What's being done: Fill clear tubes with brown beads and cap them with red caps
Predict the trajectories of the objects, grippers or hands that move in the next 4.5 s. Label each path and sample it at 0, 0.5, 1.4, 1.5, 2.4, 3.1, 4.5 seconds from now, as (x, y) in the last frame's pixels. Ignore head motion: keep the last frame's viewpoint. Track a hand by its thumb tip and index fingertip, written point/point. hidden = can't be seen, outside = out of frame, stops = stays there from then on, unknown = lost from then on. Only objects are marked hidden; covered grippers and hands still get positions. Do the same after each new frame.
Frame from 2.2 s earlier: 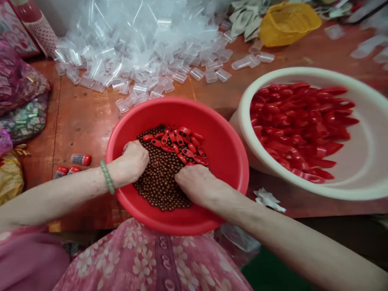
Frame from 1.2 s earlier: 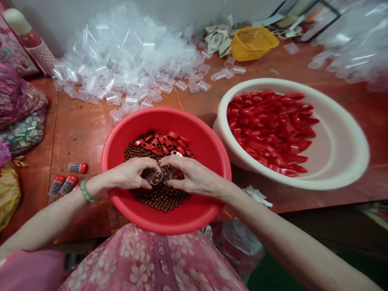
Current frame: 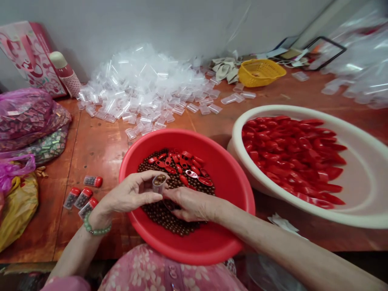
clear plastic tube: (159, 184) (159, 179) (153, 175) (153, 175) (152, 178) (149, 169) (147, 175)
clear plastic tube: (170, 204) hidden hidden hidden (166, 214) stops
red cap: hidden hidden hidden hidden hidden (184, 180) (162, 175)
left hand: (163, 197)/(170, 178) (163, 190)/(171, 174) (166, 185)/(165, 170) (165, 185)/(164, 170) (162, 185)/(168, 177) (157, 170)/(160, 166) (167, 180)/(158, 174)
right hand: (176, 210)/(162, 203) (175, 214)/(166, 213) unknown

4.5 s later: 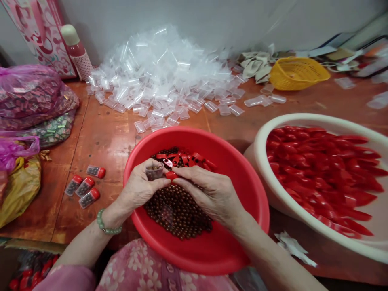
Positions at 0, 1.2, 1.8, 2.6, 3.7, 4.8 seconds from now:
red cap: (172, 175) (157, 169) (153, 168) hidden hidden hidden
left hand: (176, 182)/(166, 174) (176, 189)/(170, 194) (171, 185)/(165, 196) (99, 175)/(97, 176) (136, 127)/(137, 122) (164, 182)/(166, 184)
right hand: (178, 180)/(169, 173) (164, 171)/(162, 171) (157, 187)/(154, 166) (184, 173)/(181, 171) (181, 200)/(180, 198) (179, 195)/(177, 184)

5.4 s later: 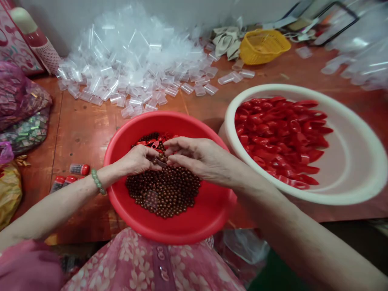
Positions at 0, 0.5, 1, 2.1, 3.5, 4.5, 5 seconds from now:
clear plastic tube: (159, 161) (154, 159) (142, 149) (139, 149) (136, 151) (137, 151) (139, 155)
red cap: hidden hidden hidden (177, 139) (157, 156) (159, 150) (167, 148)
left hand: (162, 170)/(163, 168) (158, 169)/(162, 161) (149, 159)/(152, 148) (152, 157)/(152, 151) (150, 153)/(150, 153) (153, 155)/(150, 154) (153, 161)/(154, 158)
right hand: (170, 158)/(161, 154) (169, 159)/(162, 158) (168, 159)/(165, 156) (174, 141)/(175, 135) (149, 166)/(150, 152) (155, 155)/(152, 145) (163, 148)/(159, 133)

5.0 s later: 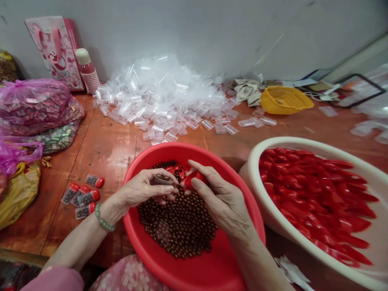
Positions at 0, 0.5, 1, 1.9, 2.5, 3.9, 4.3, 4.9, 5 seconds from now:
clear plastic tube: (164, 180) (166, 188) (167, 191) (166, 186) (162, 186) stops
red cap: (194, 179) (193, 182) (193, 173) (188, 175) (174, 177) hidden hidden hidden hidden
left hand: (179, 190)/(178, 186) (182, 197)/(179, 195) (180, 202)/(182, 197) (181, 197)/(177, 194) (177, 196)/(173, 194) (171, 205)/(177, 186) (167, 202)/(175, 184) (171, 197)/(176, 190) (170, 197)/(176, 191)
right hand: (190, 179)/(187, 163) (191, 178)/(188, 170) (188, 174)/(190, 161) (189, 176)/(182, 164) (179, 180)/(171, 172) (187, 214)/(187, 215) (189, 211)/(187, 216) (172, 181)/(166, 182) (173, 180)/(169, 184)

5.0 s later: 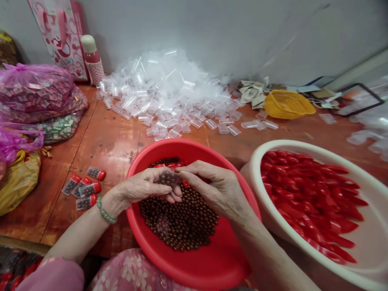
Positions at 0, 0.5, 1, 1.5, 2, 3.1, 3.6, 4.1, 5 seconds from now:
clear plastic tube: (169, 179) (169, 178) (167, 176) (162, 176) (163, 176) (164, 179) (162, 176) (163, 178) (152, 195)
red cap: hidden (201, 166) (173, 167) (175, 167) (176, 168) (167, 170) (165, 168) (165, 171) (155, 181)
left hand: (178, 191)/(182, 185) (181, 190)/(182, 184) (177, 183)/(178, 184) (178, 184)/(179, 179) (179, 185)/(177, 189) (181, 188)/(173, 192) (178, 184)/(170, 191) (179, 188)/(170, 194) (147, 165)/(169, 186)
right hand: (181, 174)/(176, 178) (200, 161)/(192, 155) (176, 166)/(173, 160) (175, 170)/(168, 164) (178, 171)/(173, 157) (170, 176)/(167, 172) (158, 188)/(162, 164) (158, 187)/(161, 165) (178, 207)/(170, 183)

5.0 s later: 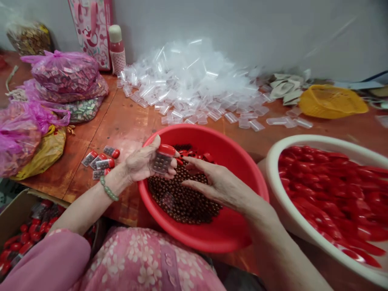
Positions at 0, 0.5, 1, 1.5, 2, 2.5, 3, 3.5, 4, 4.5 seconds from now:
clear plastic tube: hidden hidden (172, 188) (184, 179) (179, 176) (176, 178) (174, 164) (166, 155) (163, 153) (168, 156)
right hand: (185, 179)/(180, 158) (177, 207)/(162, 199) (172, 197)/(165, 185) (185, 186)/(174, 180) (184, 181)/(186, 179) (181, 181)/(183, 180) (188, 176)/(196, 177) (169, 153)/(169, 151) (172, 155)/(170, 154) (187, 150)/(180, 142)

